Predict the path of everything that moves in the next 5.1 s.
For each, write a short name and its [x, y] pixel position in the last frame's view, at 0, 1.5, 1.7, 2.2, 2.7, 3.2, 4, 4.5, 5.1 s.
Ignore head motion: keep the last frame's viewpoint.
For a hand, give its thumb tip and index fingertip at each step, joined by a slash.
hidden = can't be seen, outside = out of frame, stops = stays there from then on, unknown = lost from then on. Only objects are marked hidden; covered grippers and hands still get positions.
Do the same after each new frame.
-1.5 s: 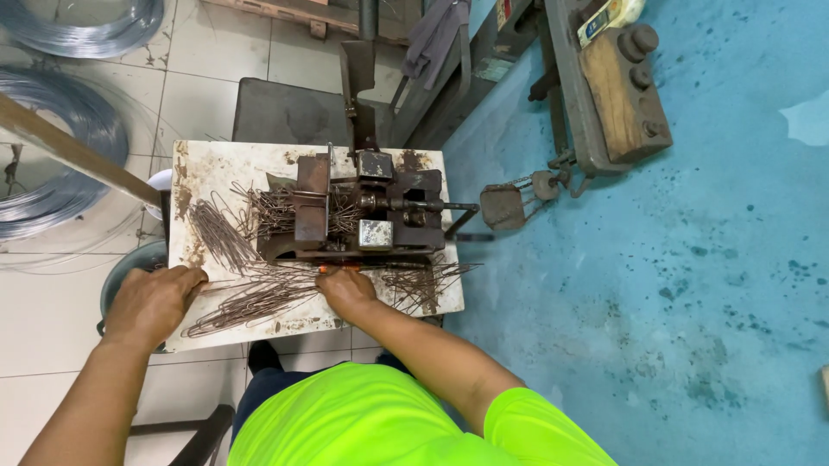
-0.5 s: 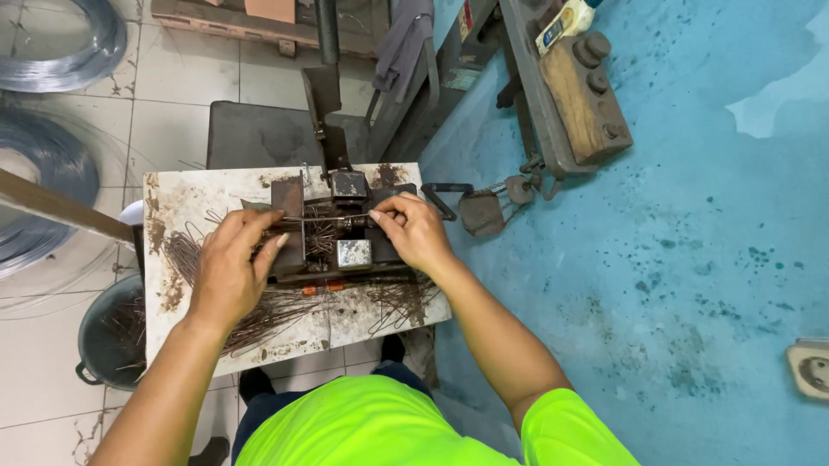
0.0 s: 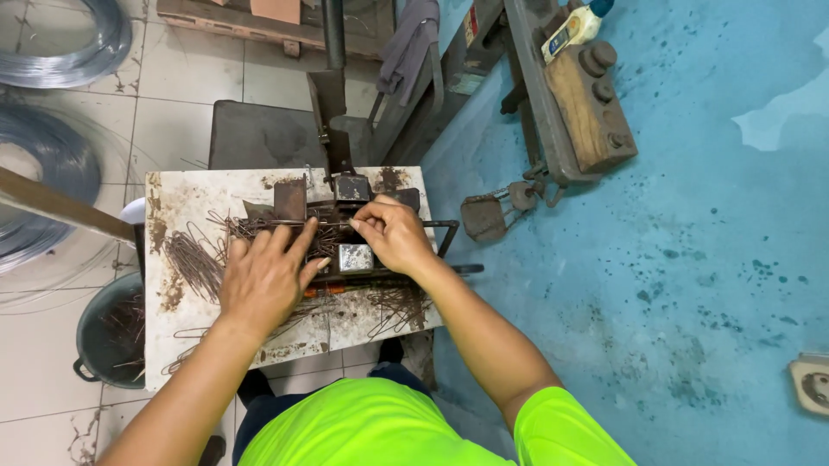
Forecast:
black metal clamp lever: [332, 78] [332, 78] [332, 78] [332, 78] [347, 82] [364, 247] stops
metal crank handle: [448, 242] [439, 208] [440, 209] [444, 249] [486, 260] [437, 190] [475, 222] [433, 230] [458, 172]
thin bent copper wire: [326, 224] hidden hidden hidden hidden [292, 220] stops
left hand: [321, 261]/[312, 225] [301, 250]/[319, 200] [303, 253]/[325, 201] [333, 152]/[311, 117] [392, 58]/[369, 43] [408, 315]/[391, 315] stops
right hand: [358, 225]/[355, 222] [430, 237]/[426, 199] [432, 244]/[426, 200] [419, 300]/[427, 265] [481, 314]/[470, 291] [437, 168]/[437, 153] [505, 252]/[497, 241] [432, 257]/[434, 255] [476, 151]/[472, 132]

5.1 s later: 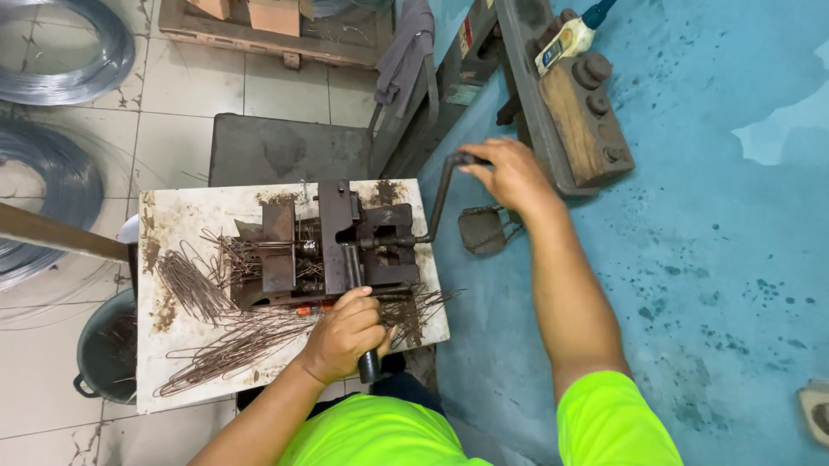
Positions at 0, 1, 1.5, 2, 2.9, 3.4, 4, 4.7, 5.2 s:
black metal clamp lever: [352, 265] [354, 264] [352, 265] [350, 265] [322, 112] [314, 97] stops
metal crank handle: [440, 198] [421, 202] [427, 267] [448, 216] [484, 310] [472, 300] [447, 288] [378, 282] [378, 282]
left hand: [396, 337]/[378, 338] [396, 333]/[378, 337] [392, 326]/[370, 339] [395, 334]/[376, 335] [343, 125]/[316, 91] [298, 248]/[298, 236] [259, 245]/[274, 222] [232, 354]/[228, 345] [228, 360]/[224, 353]
right hand: [465, 171]/[461, 151] [427, 177]/[427, 164] [460, 337]/[460, 319] [468, 184]/[468, 165] [473, 331]/[474, 320] [468, 329]/[466, 317] [450, 323]/[447, 298] [329, 352]/[327, 342] [314, 346]/[305, 327]

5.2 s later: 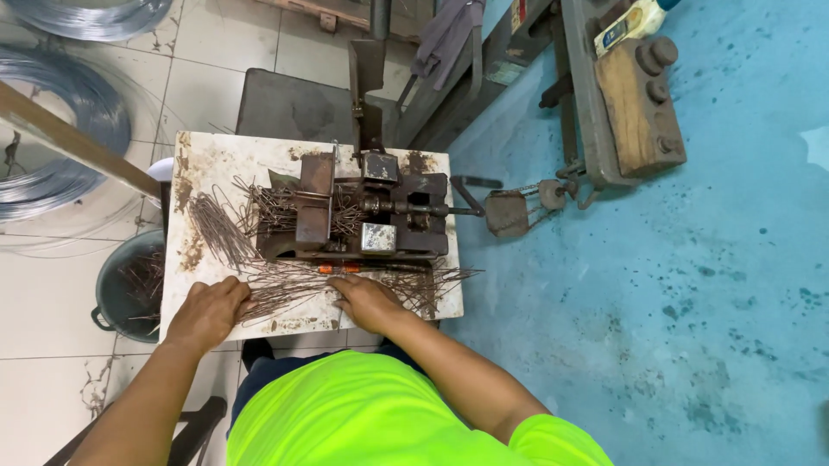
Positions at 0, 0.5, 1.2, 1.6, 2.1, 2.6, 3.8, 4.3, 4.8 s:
metal crank handle: [468, 195] [468, 195] [468, 195] [468, 195] [468, 195] [468, 195] [478, 171] [463, 230] [507, 261]
thin bent copper wire: hidden [281, 278] [346, 235] [350, 216] [355, 199] [350, 202] hidden hidden hidden
left hand: [251, 307]/[247, 300] [249, 287]/[231, 283] [307, 240]/[316, 239] [308, 211]/[313, 206] [336, 232]/[333, 199] [346, 227]/[341, 211] [335, 232]/[350, 183] [359, 191]/[347, 155] outside
right hand: [337, 303]/[329, 284] [326, 296]/[324, 283] [387, 240]/[386, 238] [398, 222]/[396, 217] [385, 202]/[384, 202] [343, 253]/[346, 249] [457, 227]/[467, 181] [438, 265]/[445, 234] [469, 314]/[468, 295]

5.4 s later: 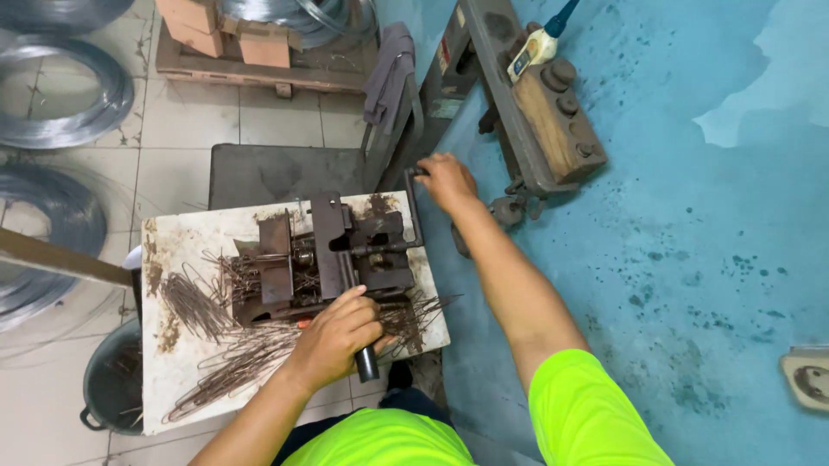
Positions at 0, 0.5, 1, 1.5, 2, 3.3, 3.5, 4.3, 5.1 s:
black metal clamp lever: [347, 271] [347, 272] [348, 271] [348, 273] [350, 269] [347, 270] [347, 270] [312, 129] [308, 115]
metal crank handle: [413, 207] [420, 272] [406, 228] [418, 205] [411, 267] [430, 213] [433, 238] [449, 278] [435, 273]
left hand: [394, 340]/[377, 335] [392, 338]/[373, 336] [390, 324]/[376, 332] [386, 321]/[367, 337] [385, 319]/[368, 334] [387, 319]/[373, 333] [388, 325]/[372, 333] [320, 137]/[301, 95] [301, 248]/[305, 234]
right hand: [415, 178]/[418, 163] [459, 332]/[449, 321] [408, 236]/[411, 233] [466, 200]/[470, 186] [435, 328]/[431, 308] [465, 217]/[461, 200] [473, 256]/[467, 246] [465, 326]/[464, 315] [455, 321]/[452, 308]

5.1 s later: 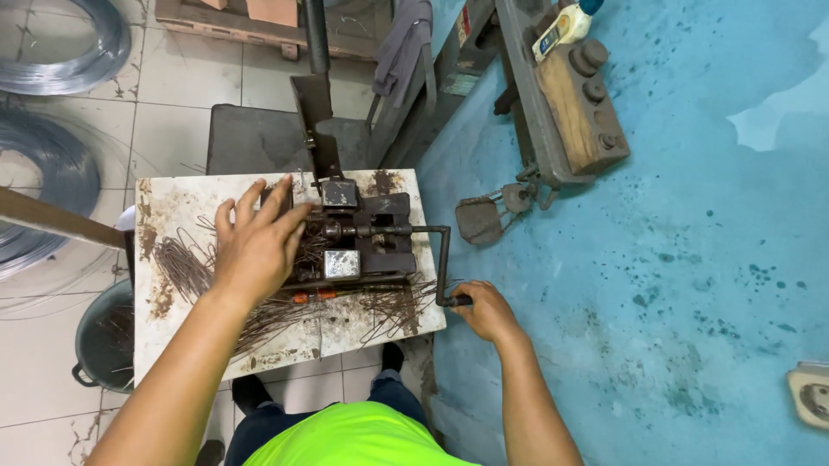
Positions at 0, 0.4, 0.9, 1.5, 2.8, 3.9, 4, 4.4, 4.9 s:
metal crank handle: [443, 265] [412, 255] stops
left hand: [302, 228]/[307, 213] [237, 240]/[238, 233] [260, 264]/[259, 271] [262, 273]/[253, 273] [241, 265]/[237, 259] [211, 302]/[221, 261] [209, 299]/[220, 261] [230, 302]/[207, 274] [242, 323]/[236, 313]
right hand: [456, 310]/[453, 297] [416, 308]/[415, 293] [344, 331]/[341, 289] [391, 329]/[387, 298] [401, 322]/[399, 295] [387, 328]/[389, 306] [386, 329]/[388, 307] [390, 325]/[392, 304] [350, 337]/[345, 319]

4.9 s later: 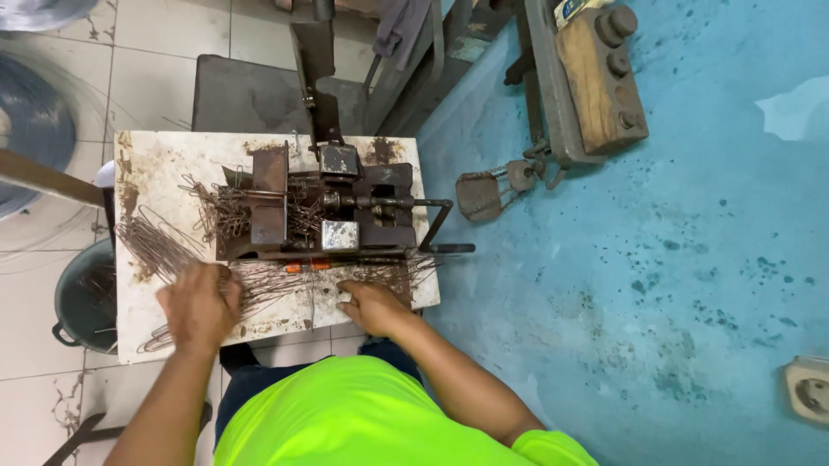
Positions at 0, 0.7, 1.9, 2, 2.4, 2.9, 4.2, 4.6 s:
thin bent copper wire: hidden hidden hidden [231, 301] [240, 299] [218, 298] [311, 206] [313, 210]
left hand: [231, 289]/[225, 279] [245, 317]/[235, 297] [189, 321]/[169, 310] [189, 321]/[180, 314] [201, 320]/[197, 311] [158, 315]/[158, 325] [290, 244]/[278, 200] [306, 238]/[294, 205]
right hand: [344, 309]/[339, 291] [329, 309]/[323, 295] [285, 294]/[282, 294] [288, 294]/[286, 292] [285, 292]/[290, 290] [298, 291]/[287, 287] [353, 210]/[354, 209] [342, 218]/[344, 216]

